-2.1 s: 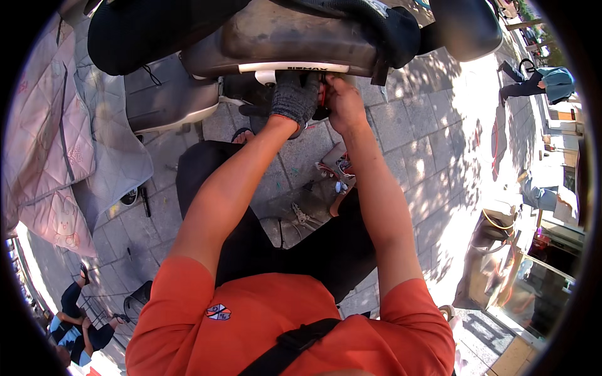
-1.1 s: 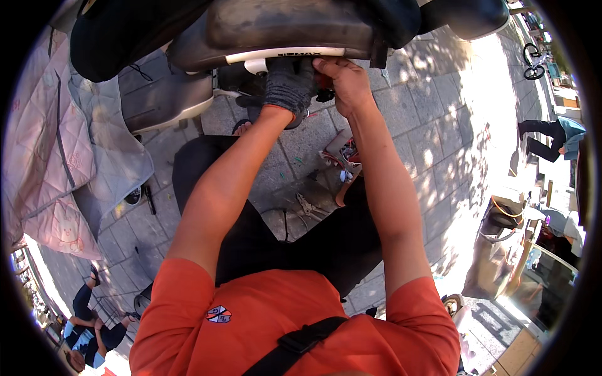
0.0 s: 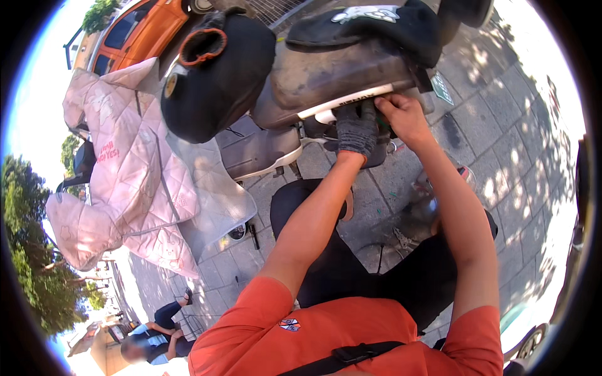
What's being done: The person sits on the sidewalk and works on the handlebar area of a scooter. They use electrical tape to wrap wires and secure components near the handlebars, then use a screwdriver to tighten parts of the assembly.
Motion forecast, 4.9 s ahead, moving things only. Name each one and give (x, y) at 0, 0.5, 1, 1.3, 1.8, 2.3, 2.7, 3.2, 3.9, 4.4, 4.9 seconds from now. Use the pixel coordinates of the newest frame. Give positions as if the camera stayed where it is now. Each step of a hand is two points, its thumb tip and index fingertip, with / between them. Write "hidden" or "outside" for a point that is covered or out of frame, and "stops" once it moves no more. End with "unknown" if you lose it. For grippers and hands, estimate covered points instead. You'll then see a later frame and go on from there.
roll of black electrical tape: (171, 86) (171, 86) (175, 123) (284, 211) (307, 249) (310, 266) (320, 269) (328, 271) (333, 265) (337, 276) (318, 220)
left hand: (367, 102)/(362, 102) (388, 127)/(385, 122) (323, 156)/(334, 153) (266, 212)/(299, 196) (289, 273)/(314, 250) (312, 276)/(326, 257) (323, 281)/(330, 264) (326, 276)/(334, 264) (332, 279)/(340, 267) (324, 290)/(331, 281) (302, 250)/(320, 210)
right hand: (379, 100)/(379, 108) (301, 120)/(303, 111) (196, 137)/(187, 127) (312, 245)/(280, 237) (317, 274)/(308, 259) (329, 282)/(318, 281) (341, 275)/(339, 276) (350, 289)/(341, 276) (357, 280)/(353, 270) (377, 251)/(382, 256) (374, 244)/(360, 256)

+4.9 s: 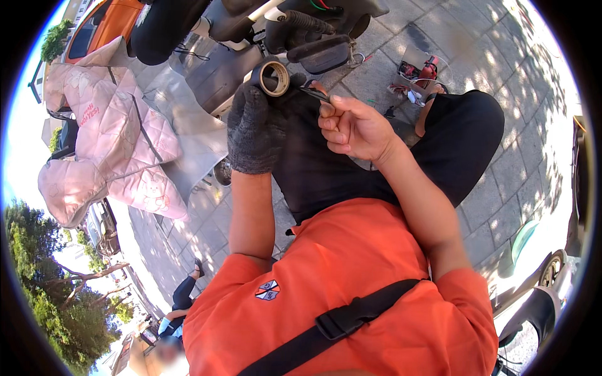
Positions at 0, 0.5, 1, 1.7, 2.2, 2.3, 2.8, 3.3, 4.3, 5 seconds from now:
roll of black electrical tape: (272, 78) (277, 64) (281, 63) (297, 79) (328, 88) (342, 91) hidden hidden hidden hidden
strip of black electrical tape: hidden hidden hidden hidden hidden hidden (461, 11) outside (311, 3) (310, 4)
bundle of red and green wires: (320, 4) (320, 4) (320, 4) (320, 4) (320, 4) (320, 4) (320, 4) (314, 2) (307, 5) (307, 6)
left hand: (254, 92)/(270, 66) (258, 80)/(272, 61) (253, 74)/(279, 58) (298, 91)/(295, 76) (326, 101)/(326, 92) (341, 103)/(340, 95) (417, 79)/(412, 75) (329, 8)/(317, 9) (307, 13)/(301, 10) (309, 16)/(303, 13)
right hand: (339, 97)/(328, 114) (321, 89)/(312, 66) (305, 72)/(300, 64) (317, 92)/(323, 94) (342, 96)/(351, 95) (360, 81)/(369, 79) (467, 14)/(464, 10) (422, 3)/(421, 1) outside/(311, 1) (313, 0)/(311, 5)

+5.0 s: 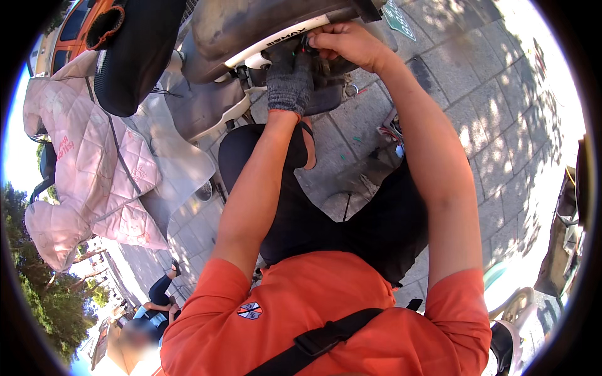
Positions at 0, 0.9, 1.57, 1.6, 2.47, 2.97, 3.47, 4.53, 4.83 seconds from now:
strip of black electrical tape: (306, 43) hidden (311, 47) (310, 47) (316, 47) (314, 49) (323, 47) hidden hidden
bundle of red and green wires: (302, 47) (303, 48) (302, 46) (300, 46) (302, 45) (305, 45) (316, 42) hidden hidden
left hand: (304, 56)/(297, 49) (301, 56)/(293, 46) (297, 55)/(298, 52) (297, 55)/(299, 52) (300, 53)/(306, 58) (300, 55)/(305, 52) (306, 45)/(308, 49) (302, 49)/(299, 42) (303, 52)/(306, 49)
right hand: (310, 41)/(308, 43) (303, 38)/(308, 41) (314, 42)/(308, 39) (315, 42)/(309, 39) (325, 53)/(316, 38) (312, 56)/(312, 53) (323, 53)/(334, 50) (341, 64)/(344, 62) (351, 62)/(358, 57)

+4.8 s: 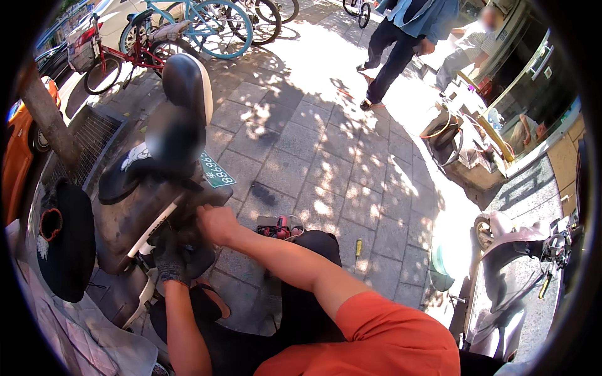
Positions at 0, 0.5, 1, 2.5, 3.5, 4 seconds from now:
left hand: (170, 231)/(171, 228) (177, 232)/(178, 230) (180, 230)/(180, 227) (186, 235)/(182, 231) stops
right hand: (202, 223)/(205, 217) (175, 214)/(179, 218) (172, 218)/(181, 220) (182, 216)/(178, 216) (179, 217)/(183, 218) (175, 223)/(173, 225)

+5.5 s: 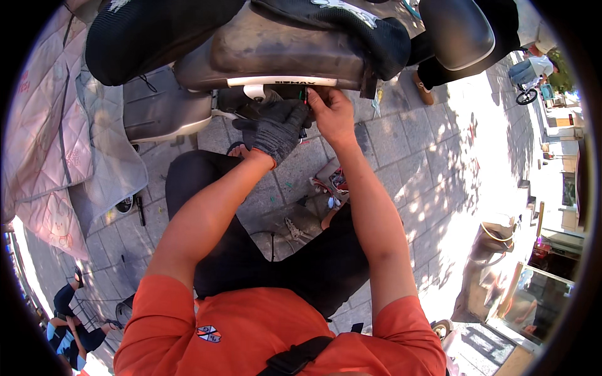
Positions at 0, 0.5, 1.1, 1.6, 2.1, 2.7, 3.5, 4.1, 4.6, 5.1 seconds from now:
left hand: (305, 110)/(307, 111) (305, 112)/(303, 109) (305, 113)/(304, 108) (307, 122)/(311, 109) (304, 128)/(308, 112) (300, 128)/(299, 110) (296, 121)/(301, 109) (299, 125)/(297, 105) (294, 120)/(293, 103) (295, 123)/(295, 105)
right hand: (312, 91)/(311, 94) (301, 100)/(298, 93) (308, 94)/(315, 89) (312, 90)/(305, 94) (307, 92)/(306, 92) (298, 93)/(295, 90) (296, 88)/(295, 80) (298, 92)/(303, 93) (300, 87)/(300, 86) (293, 93)/(296, 86)

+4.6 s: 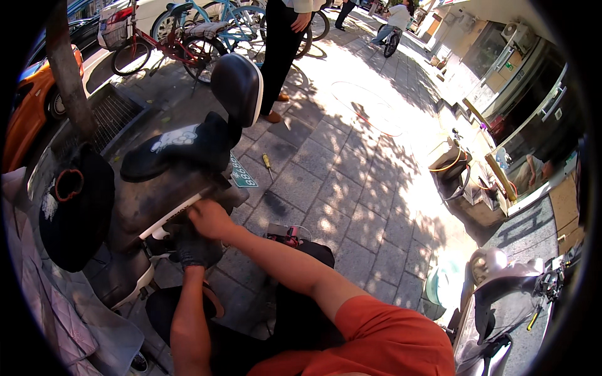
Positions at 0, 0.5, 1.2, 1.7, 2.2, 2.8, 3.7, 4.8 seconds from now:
left hand: (207, 233)/(199, 221) (209, 235)/(201, 222) (213, 235)/(204, 224) (214, 232)/(210, 223) (213, 229)/(210, 222) (212, 230)/(205, 222) (197, 217)/(191, 200) (219, 255)/(213, 235)
right hand: (192, 209)/(193, 207) (191, 216)/(191, 209) (194, 212)/(195, 212) (199, 213)/(204, 212) (194, 210)/(197, 209) (191, 210)/(193, 207) (338, 214)/(340, 200) (319, 241)/(321, 239)

